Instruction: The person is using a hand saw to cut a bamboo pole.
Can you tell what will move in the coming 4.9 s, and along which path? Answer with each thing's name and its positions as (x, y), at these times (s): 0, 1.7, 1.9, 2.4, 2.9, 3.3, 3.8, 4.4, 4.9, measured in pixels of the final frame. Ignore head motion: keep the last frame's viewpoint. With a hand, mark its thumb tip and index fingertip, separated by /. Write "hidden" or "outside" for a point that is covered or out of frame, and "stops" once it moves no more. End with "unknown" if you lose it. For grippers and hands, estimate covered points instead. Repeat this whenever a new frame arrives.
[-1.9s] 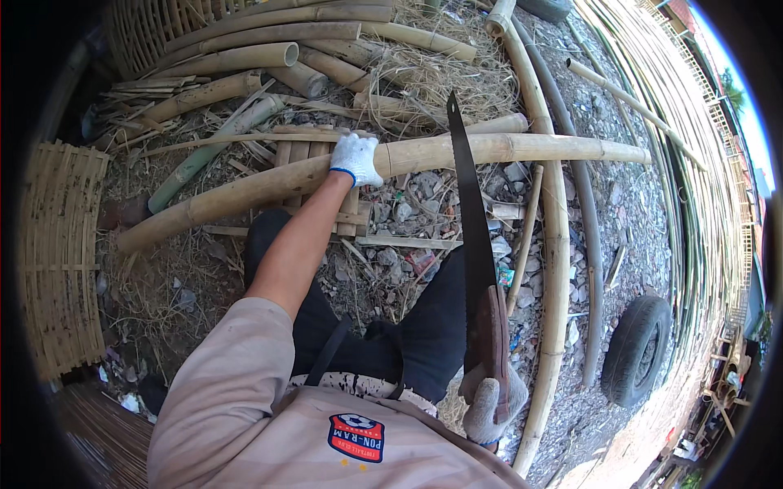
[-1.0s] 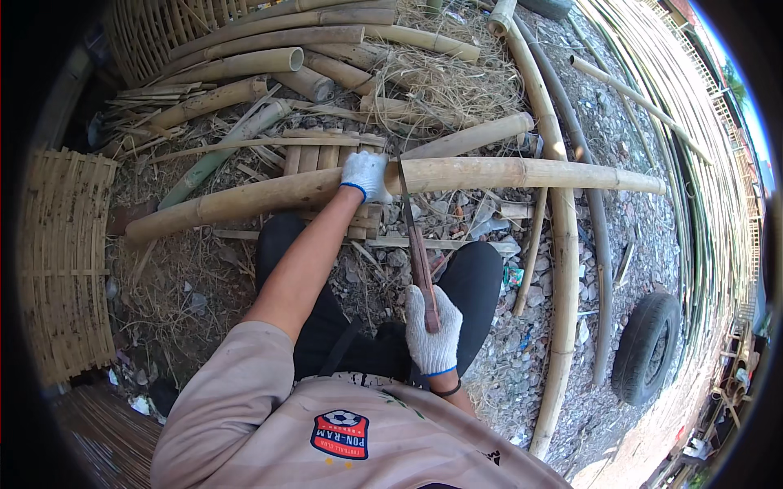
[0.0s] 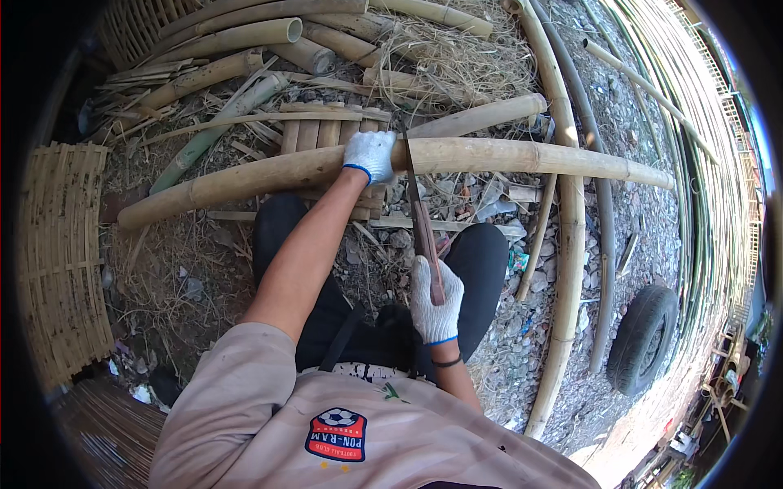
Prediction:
hand saw with wooden handle: (416, 202) (415, 170) (415, 170) (415, 170) (415, 170) (415, 163) (413, 141) (423, 141) (423, 137)
long thick bamboo pole: (414, 154) (408, 163) (467, 160) (424, 162) (420, 162) (421, 158) (425, 153) (436, 153) (435, 154)
short bamboo offcut: (480, 117) (466, 125) (534, 130) (593, 101) (492, 20) stops
left hand: (389, 168)/(388, 147) (386, 176)/(381, 154) (433, 173)/(431, 148) (398, 178)/(394, 153) (395, 178)/(392, 155) (396, 173)/(393, 149) (391, 154)/(391, 141) (401, 165)/(400, 145) (404, 168)/(402, 145)
right hand: (416, 249)/(415, 255) (476, 100)/(503, 130) (525, 107)/(533, 120) (616, 90)/(622, 119) (467, 132)/(472, 127) (401, 237)/(423, 217) (408, 175)/(422, 189) (417, 172)/(420, 191) (425, 183)/(425, 197)

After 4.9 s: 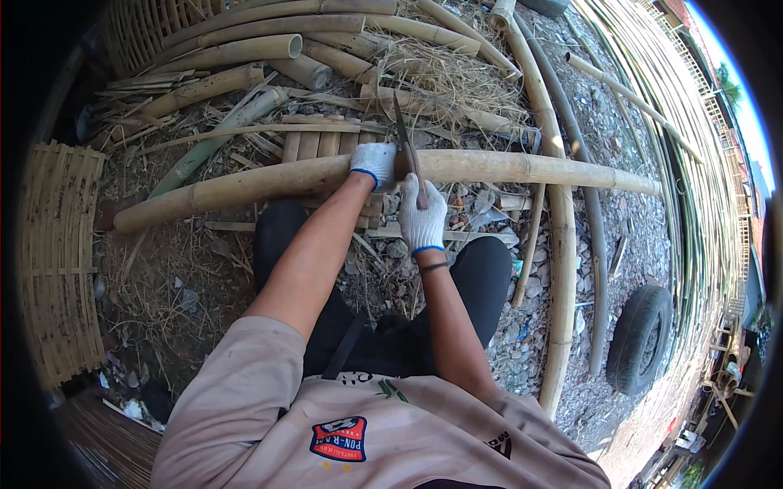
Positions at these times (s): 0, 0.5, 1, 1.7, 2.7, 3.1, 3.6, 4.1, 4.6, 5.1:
hand saw with wooden handle: (407, 147) (407, 145) (407, 158) (406, 221) (414, 155) (414, 174) (418, 158) (411, 178) (407, 201) (412, 241)
long thick bamboo pole: (418, 165) (421, 167) (419, 169) (405, 175) (429, 174) (424, 175) (434, 177) (424, 179) (412, 179) (408, 173)
right hand: (412, 189)/(413, 203) (408, 180)/(408, 194) (410, 199)/(412, 214) (415, 256)/(412, 266) (412, 191)/(414, 208) (412, 216)/(409, 233) (412, 194)/(413, 210) (409, 212)/(409, 226) (408, 232)/(411, 249) (410, 266)/(406, 277)

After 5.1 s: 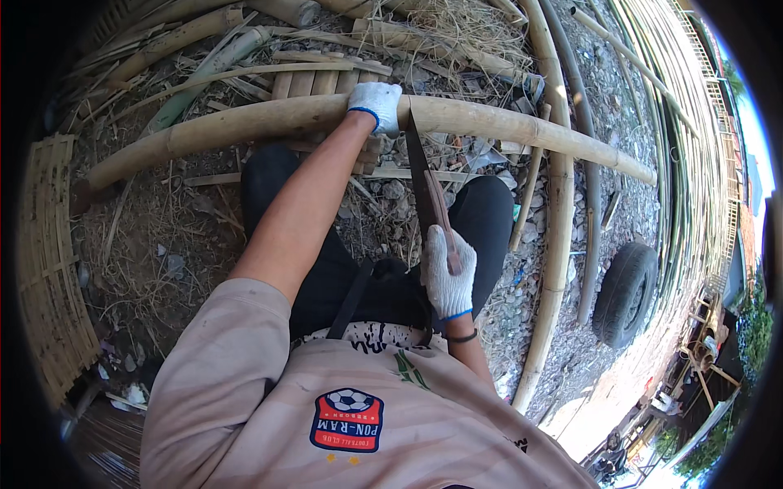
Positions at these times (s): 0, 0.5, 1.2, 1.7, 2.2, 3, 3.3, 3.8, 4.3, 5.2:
hand saw with wooden handle: (423, 183) (424, 192) (421, 129) (420, 165) (421, 193) (428, 144) (430, 168) (425, 167) (424, 171) (431, 136)
left hand: (387, 132)/(388, 101) (389, 123)/(392, 94) (400, 133)/(401, 103) (393, 130)/(395, 106) (390, 126)/(392, 101) (256, 142)/(260, 107) (259, 141)/(263, 107) (381, 124)/(390, 91) (395, 102)/(397, 88) (391, 109)/(395, 85)
right hand: (425, 211)/(418, 222) (433, 224)/(427, 241) (424, 163)/(420, 179) (427, 198)/(420, 215) (429, 226)/(421, 241) (436, 179)/(426, 192) (439, 217)/(431, 229) (424, 215)/(423, 231) (412, 222)/(415, 232) (421, 188)/(425, 200)

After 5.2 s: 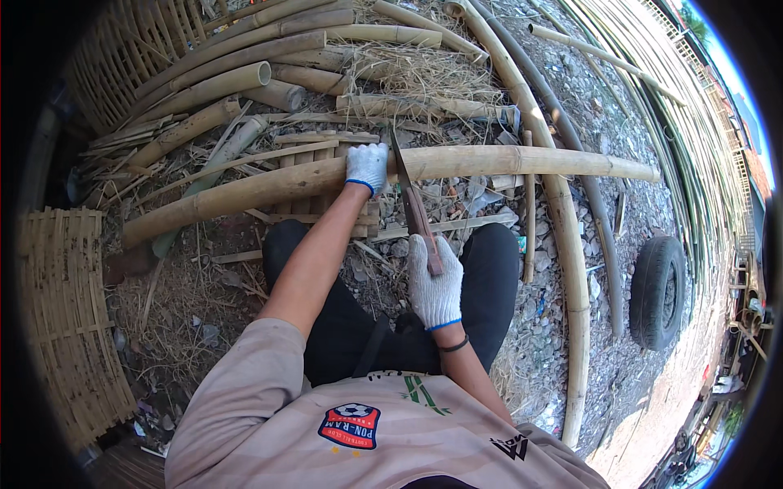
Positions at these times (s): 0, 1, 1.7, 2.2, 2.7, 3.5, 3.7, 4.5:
hand saw with wooden handle: (409, 193) (420, 180) (422, 204) (419, 198) (422, 228) (424, 237) (427, 228) (420, 187)
long thick bamboo pole: (409, 164) (430, 173) (428, 183) (423, 174) (415, 174) (415, 178) (413, 174) (418, 179)
left hand: (381, 175)/(378, 152) (396, 185)/(396, 165) (401, 192)/(400, 172) (397, 191)/(393, 165) (387, 185)/(387, 169) (392, 185)/(395, 163) (345, 186)/(325, 143) (202, 191)/(209, 193)
right hand: (410, 242)/(417, 252) (427, 218)/(427, 234) (430, 246)/(428, 259) (431, 235)/(430, 250) (436, 261)/(434, 277) (441, 281)/(439, 298) (441, 270)/(437, 287) (431, 221)/(429, 244)

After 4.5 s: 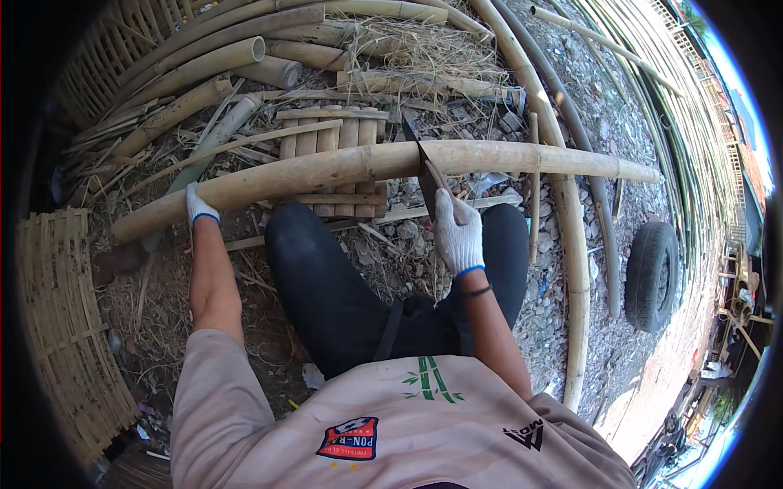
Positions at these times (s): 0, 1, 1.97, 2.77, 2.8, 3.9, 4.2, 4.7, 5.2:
hand saw with wooden handle: (427, 169) (414, 211) (408, 178) (392, 184) (394, 185) (404, 172) (406, 162) (406, 157) (405, 201)
long thick bamboo pole: (414, 158) (401, 167) (394, 160) (388, 165) (390, 166) (398, 169) (403, 156) (403, 154) (402, 188)
left hand: (188, 183)/(195, 185) (186, 190)/(191, 205) (182, 186)/(189, 196) (176, 187)/(180, 215) (177, 187)/(180, 215) (177, 183)/(187, 186) (184, 177)/(188, 205) stops
right hand: (440, 205)/(436, 228) (436, 239)/(435, 253) (403, 224)/(406, 226) (387, 229)/(394, 231) (387, 231)/(394, 233) (416, 200)/(419, 218) (422, 170)/(423, 196) (422, 163)/(420, 180) (417, 230)/(417, 243)

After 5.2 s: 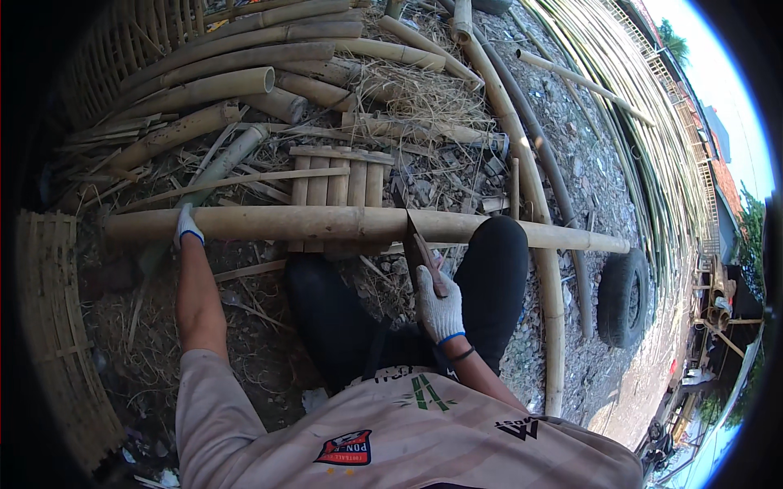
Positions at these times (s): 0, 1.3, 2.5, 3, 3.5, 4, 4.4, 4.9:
hand saw with wooden handle: (415, 242) (426, 256) (415, 225) (433, 268) (423, 223) (410, 231) (402, 232) (507, 146)
long thick bamboo pole: (399, 225) (413, 228) (419, 217) (428, 221) (429, 211) (414, 219) (392, 210) (398, 198)
left hand: (194, 197)/(193, 222) (188, 197)/(189, 220) (187, 192)/(189, 207) (188, 191)/(192, 203) (184, 182)/(188, 194) (188, 191)/(193, 204) (278, 186)/(242, 162) (372, 209)/(382, 180)
right hand: (425, 268)/(423, 280) (450, 275)/(447, 298) (431, 255)/(428, 272) (450, 286)/(446, 306) (431, 256)/(426, 271) (423, 264)/(419, 280) (396, 261)/(401, 267) (463, 246)/(475, 244)

